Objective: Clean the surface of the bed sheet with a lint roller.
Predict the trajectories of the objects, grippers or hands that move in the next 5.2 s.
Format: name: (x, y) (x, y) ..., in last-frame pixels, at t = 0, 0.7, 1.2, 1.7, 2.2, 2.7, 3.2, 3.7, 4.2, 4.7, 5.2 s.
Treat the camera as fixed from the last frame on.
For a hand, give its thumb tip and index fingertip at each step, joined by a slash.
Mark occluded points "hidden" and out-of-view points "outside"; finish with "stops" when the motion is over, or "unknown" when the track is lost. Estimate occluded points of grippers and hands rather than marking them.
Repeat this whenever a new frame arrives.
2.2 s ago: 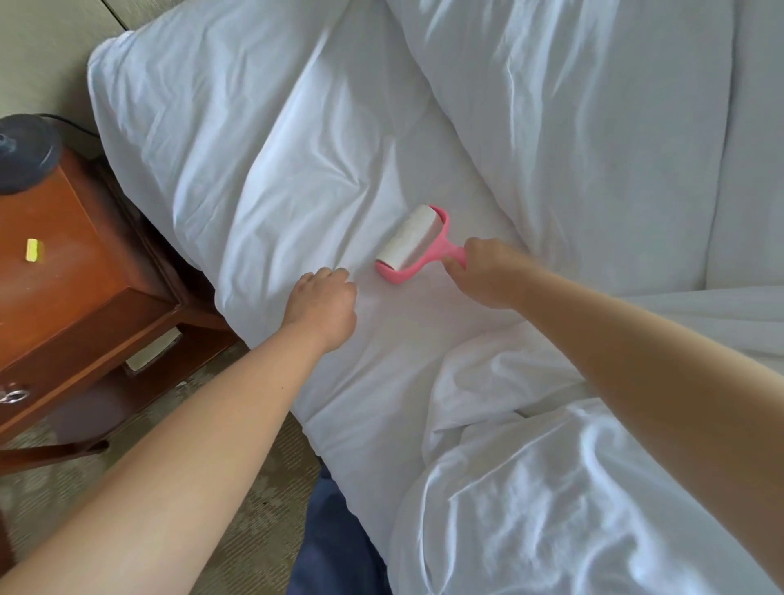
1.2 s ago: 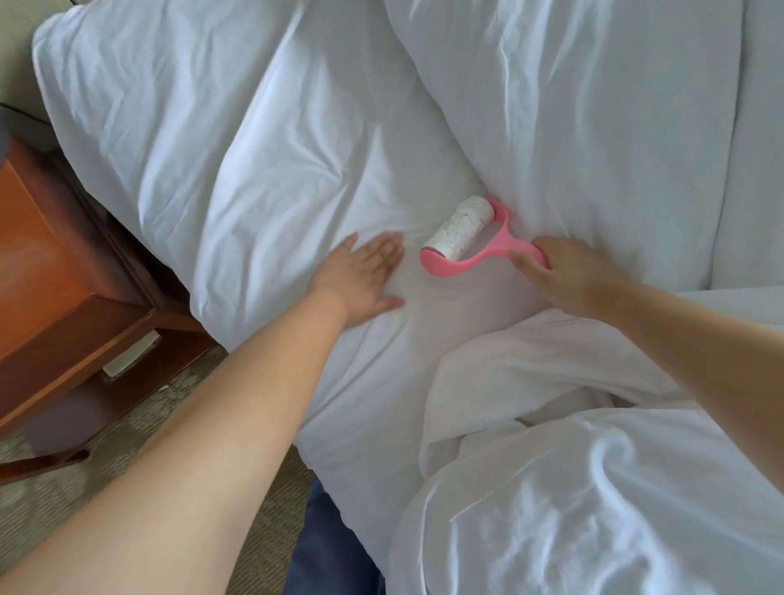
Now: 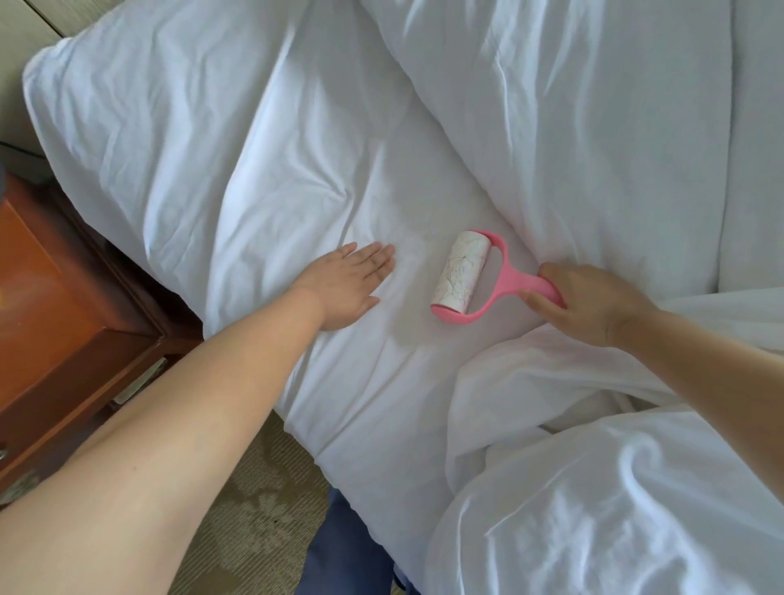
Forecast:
pink lint roller: (480, 280) (457, 263) (450, 260) (441, 259) (449, 252) (456, 249) (462, 241) (409, 243) (470, 279) (398, 232) (478, 278)
left hand: (380, 287)/(394, 249) (434, 239)/(440, 238) (428, 255)/(420, 244) (418, 245)/(427, 245) (417, 295)/(425, 256) (426, 270)/(417, 248) (379, 252)/(382, 237) (352, 255)/(365, 207) (373, 293)/(377, 239) (351, 269)/(338, 214) (359, 304)/(354, 241)
right hand: (522, 290)/(550, 298) (503, 283)/(535, 281) (496, 281)/(526, 274) (490, 284)/(521, 278) (493, 277)/(522, 275) (500, 273)/(530, 274) (501, 262)/(530, 275) (442, 258)/(467, 263) (498, 287)/(528, 283) (427, 237)/(458, 234) (508, 286)/(537, 275)

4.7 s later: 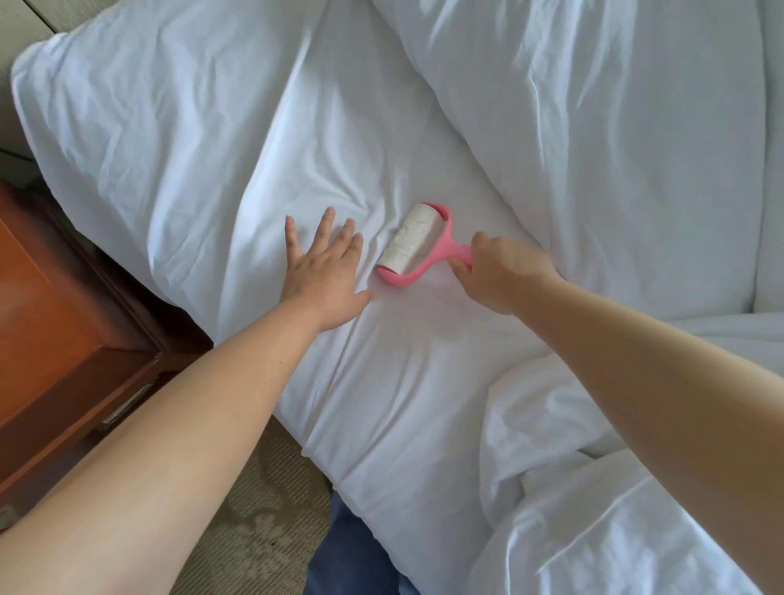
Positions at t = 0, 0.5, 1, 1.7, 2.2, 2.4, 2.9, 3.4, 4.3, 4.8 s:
pink lint roller: (421, 245) (506, 294) (416, 242) (500, 293) (479, 359) (438, 344) (393, 326) (512, 324) (402, 202) (462, 230)
left hand: (372, 283)/(357, 225) (382, 320)/(376, 254) (385, 321)/(366, 251) (397, 371)/(377, 297) (397, 434)/(355, 346) (394, 435)/(338, 343) (354, 413)/(300, 325) (413, 404)/(372, 314) (371, 298)/(345, 211) (400, 251)/(361, 216)
right hand: (454, 251)/(482, 248) (540, 302)/(565, 291) (445, 243)/(473, 234) (531, 298)/(558, 292) (513, 367)/(539, 348) (468, 348)/(494, 329) (419, 329)/(449, 321) (546, 333)/(568, 334) (427, 213)/(449, 230) (500, 248)/(526, 273)

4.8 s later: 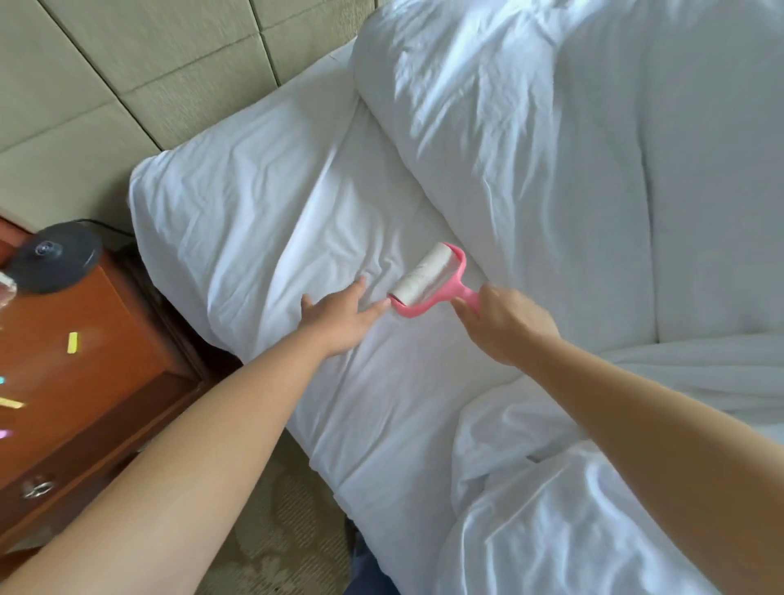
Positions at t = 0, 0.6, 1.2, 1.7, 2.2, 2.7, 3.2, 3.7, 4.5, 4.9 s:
pink lint roller: (432, 281) (530, 166) (686, 16) outside outside outside outside (537, 156) (482, 334) (451, 317)
left hand: (388, 296)/(363, 272) (410, 192)/(431, 183) (490, 112)/(507, 109) (470, 70)/(473, 157) (471, 41)/(380, 54) (437, 84)/(417, 72) outside/(486, 3) (487, 210)/(341, 127) (438, 320)/(433, 310) (418, 307)/(417, 298)
right hand: (458, 293)/(482, 312) (599, 239)/(652, 241) (782, 168)/outside (747, 157)/outside (722, 133)/outside (687, 137)/outside (703, 109)/outside (622, 232)/(684, 253) (511, 347)/(533, 348) (473, 330)/(496, 332)

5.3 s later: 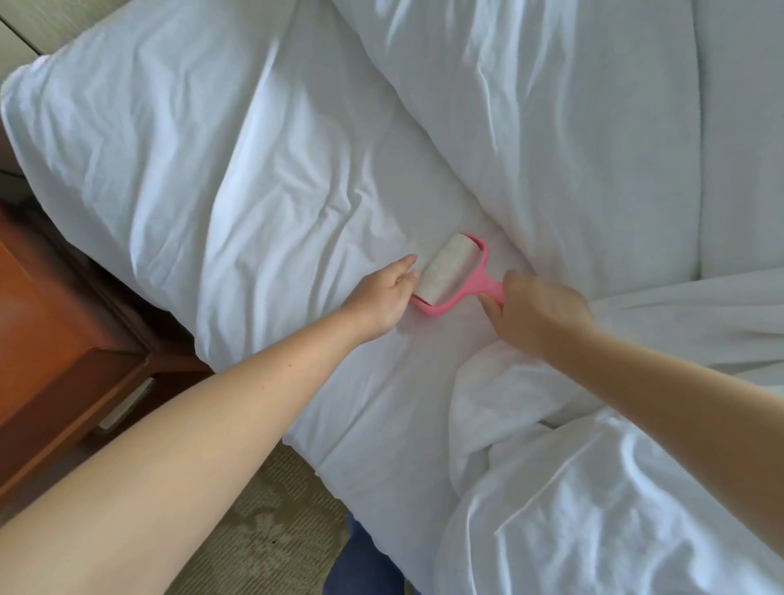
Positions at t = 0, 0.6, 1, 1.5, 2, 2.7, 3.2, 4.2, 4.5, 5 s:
pink lint roller: (457, 275) (464, 281) (404, 235) (474, 277) (487, 235) (404, 232) (314, 182) (224, 130) (154, 81) (83, 28)
left hand: (414, 271)/(412, 254) (402, 266)/(399, 246) (369, 243)/(374, 225) (381, 323)/(378, 288) (453, 319)/(461, 281) (313, 215)/(307, 176) (251, 182)/(258, 147) (146, 165)/(149, 136) (107, 126)/(105, 98) (68, 87)/(61, 65)
right hand: (481, 286)/(511, 283) (491, 292)/(519, 290) (426, 247)/(453, 247) (507, 284)/(534, 282) (528, 254)/(562, 276) (439, 245)/(468, 256) (340, 192)/(370, 203) (238, 123)/(279, 142) (163, 70)/(207, 94) (91, 20)/(133, 43)

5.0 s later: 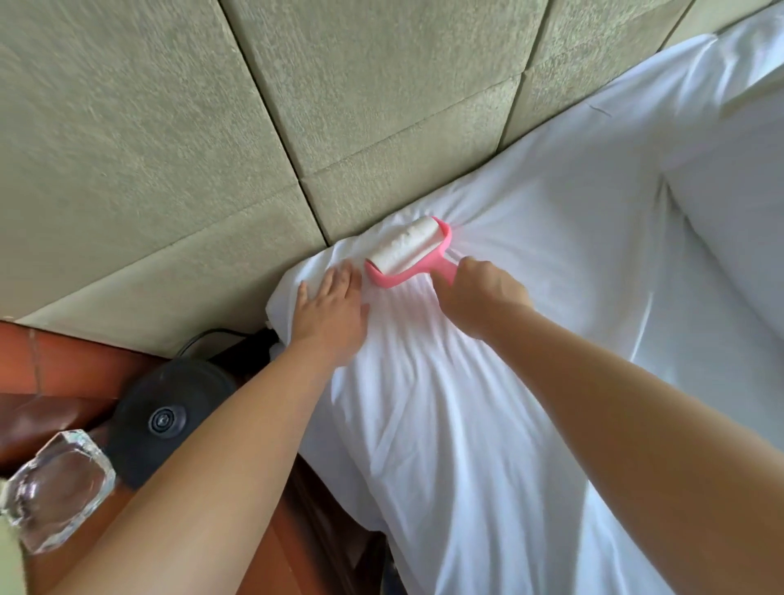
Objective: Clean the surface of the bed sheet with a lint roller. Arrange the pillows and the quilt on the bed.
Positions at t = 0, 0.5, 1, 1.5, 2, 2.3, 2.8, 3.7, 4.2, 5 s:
pink lint roller: (413, 253) (370, 249) (266, 516) outside (226, 578) (214, 583) (229, 581) (147, 582) outside outside
short yellow chalk piece: outside outside outside outside outside outside (187, 590) hidden hidden hidden
left hand: (362, 298)/(353, 263) (311, 328)/(304, 299) (143, 530)/(165, 487) outside/(128, 577) (216, 584)/(191, 517) (171, 583)/(185, 523) (168, 593)/(179, 560) outside/(63, 582) outside/(63, 564) unknown
right hand: (438, 259)/(454, 267) (403, 266)/(439, 288) (319, 545)/(374, 527) outside outside outside/(300, 586) (279, 594)/(310, 577) outside outside/(213, 593) unknown

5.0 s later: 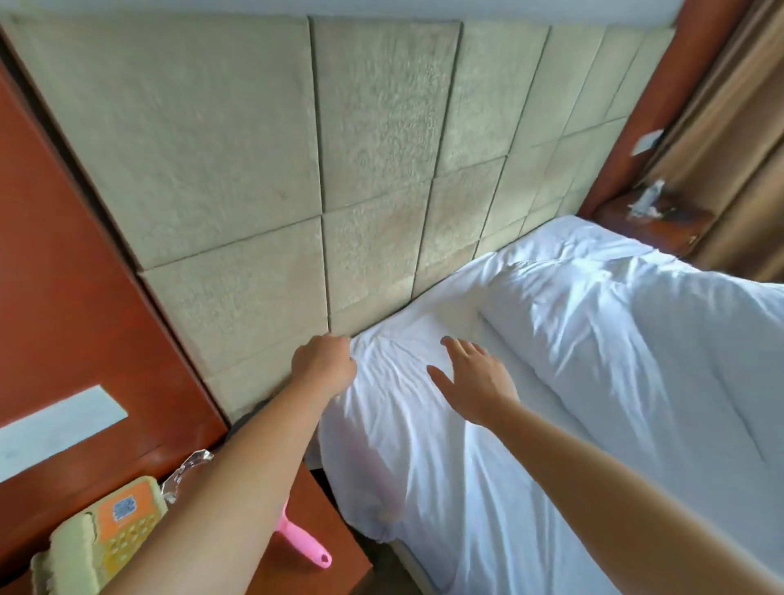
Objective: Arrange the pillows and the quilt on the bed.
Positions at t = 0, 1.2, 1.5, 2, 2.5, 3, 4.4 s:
white quilt: (662, 380) (662, 380) (662, 380) (662, 380) (662, 380) outside outside
left hand: (342, 352)/(338, 355) (680, 291)/(675, 291) (712, 304)/(708, 305) outside outside outside outside
right hand: (428, 362)/(441, 336) (768, 322)/(774, 313) outside outside outside outside outside

